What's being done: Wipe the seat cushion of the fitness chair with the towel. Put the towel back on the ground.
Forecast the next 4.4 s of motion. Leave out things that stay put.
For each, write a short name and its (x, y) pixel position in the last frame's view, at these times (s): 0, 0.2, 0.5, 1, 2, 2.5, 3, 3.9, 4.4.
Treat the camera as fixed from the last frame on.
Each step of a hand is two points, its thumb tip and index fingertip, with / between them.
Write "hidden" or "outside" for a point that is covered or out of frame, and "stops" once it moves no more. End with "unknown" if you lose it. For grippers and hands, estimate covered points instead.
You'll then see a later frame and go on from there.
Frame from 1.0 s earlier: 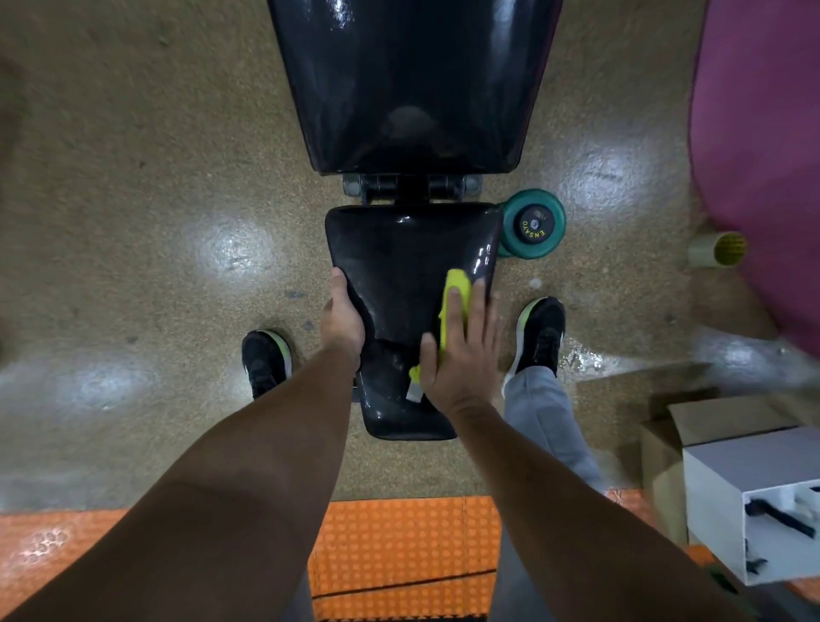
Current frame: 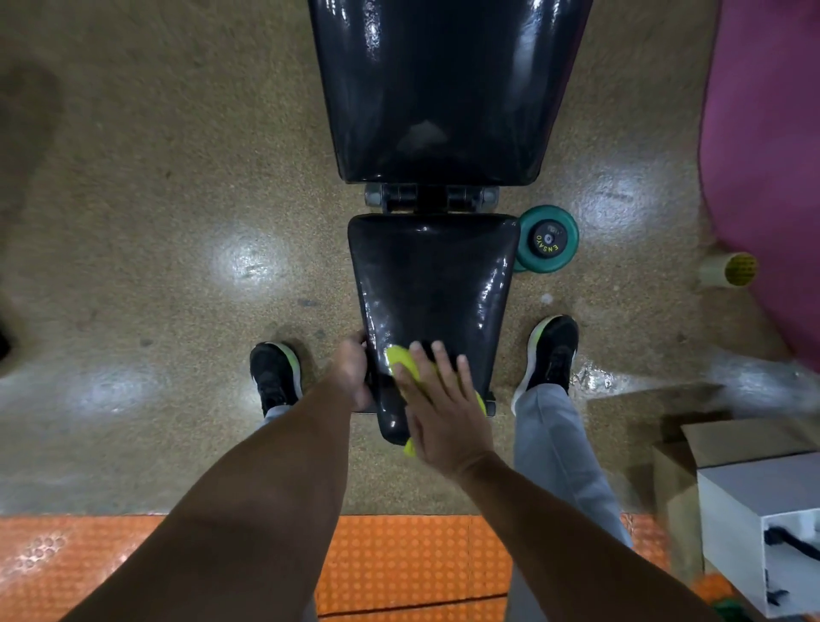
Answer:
yellow-green towel: (423, 391) (408, 384) (412, 382) (395, 325) (480, 238) (388, 305) (463, 239) (566, 234) (556, 230)
left hand: (372, 332)/(406, 348) (373, 335)/(397, 349) (355, 327)/(396, 353) (343, 277)/(391, 310) (356, 241)/(398, 256) (299, 234)/(341, 257) (430, 217)/(430, 209) (560, 222)/(542, 186) (537, 226)/(542, 227)
right hand: (411, 404)/(401, 359) (382, 399)/(383, 349) (396, 390)/(387, 346) (368, 330)/(370, 288) (467, 228)/(493, 206) (343, 330)/(327, 281) (477, 223)/(469, 205) (585, 235)/(583, 219) (569, 241)/(568, 230)

